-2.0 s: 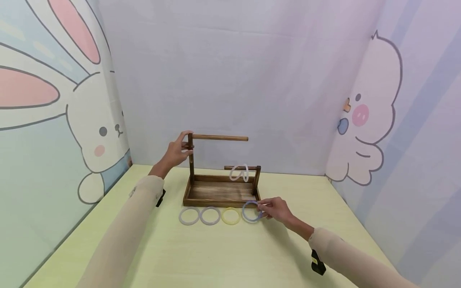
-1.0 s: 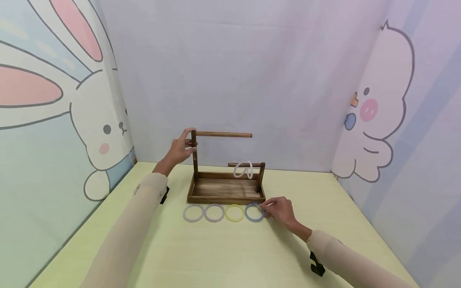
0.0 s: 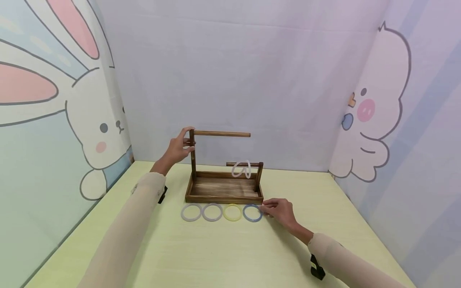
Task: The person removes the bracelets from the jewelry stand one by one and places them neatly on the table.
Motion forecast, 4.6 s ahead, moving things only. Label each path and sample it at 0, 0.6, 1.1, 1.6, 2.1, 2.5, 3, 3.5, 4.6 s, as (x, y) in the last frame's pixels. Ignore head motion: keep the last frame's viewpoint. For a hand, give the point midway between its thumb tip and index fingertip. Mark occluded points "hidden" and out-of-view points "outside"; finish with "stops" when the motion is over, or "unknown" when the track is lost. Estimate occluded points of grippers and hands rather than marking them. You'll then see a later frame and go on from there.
right hand: (262, 209) (264, 206) (260, 201) (253, 194) (246, 189) (243, 183) (239, 181) (233, 179) (228, 178)

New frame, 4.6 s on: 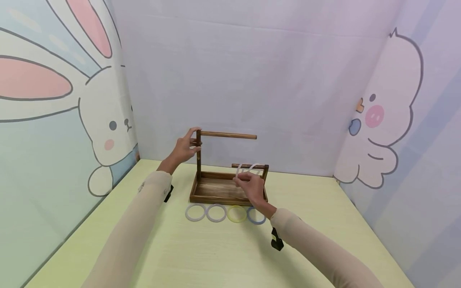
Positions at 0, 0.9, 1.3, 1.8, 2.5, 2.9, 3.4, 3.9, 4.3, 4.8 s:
white bracelet: (240, 172) (235, 171) (233, 172) (230, 171) (223, 178) (219, 188) (212, 203) (207, 219) (205, 225) (205, 226)
right hand: (234, 179) (239, 176) (238, 175) (235, 174) (229, 180) (226, 190) (219, 205) (214, 218) (213, 224) (212, 229)

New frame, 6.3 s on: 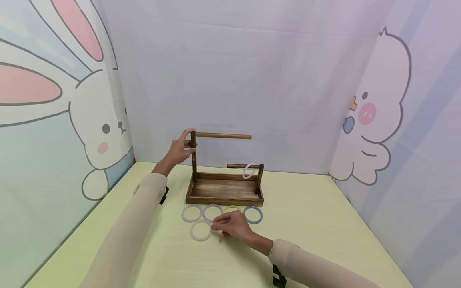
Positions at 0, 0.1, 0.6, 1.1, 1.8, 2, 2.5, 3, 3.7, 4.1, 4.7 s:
white bracelet: (249, 171) (249, 171) (249, 171) (249, 171) (249, 171) (249, 171) (249, 171) (249, 171) (248, 171) (245, 171) (235, 172)
right hand: (212, 227) (213, 226) (220, 218) (232, 205) (243, 187) (246, 182) (245, 177) (243, 176) stops

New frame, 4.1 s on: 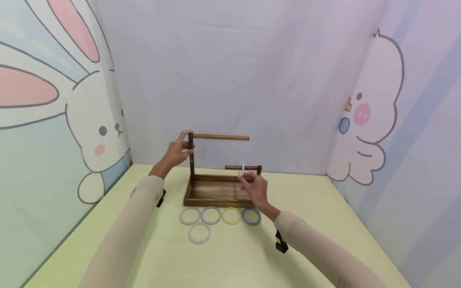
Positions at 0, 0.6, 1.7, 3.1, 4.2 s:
white bracelet: (243, 172) (233, 173) (227, 173) (224, 209) (220, 231)
right hand: (240, 178) (239, 178) (233, 178) (233, 212) (230, 232)

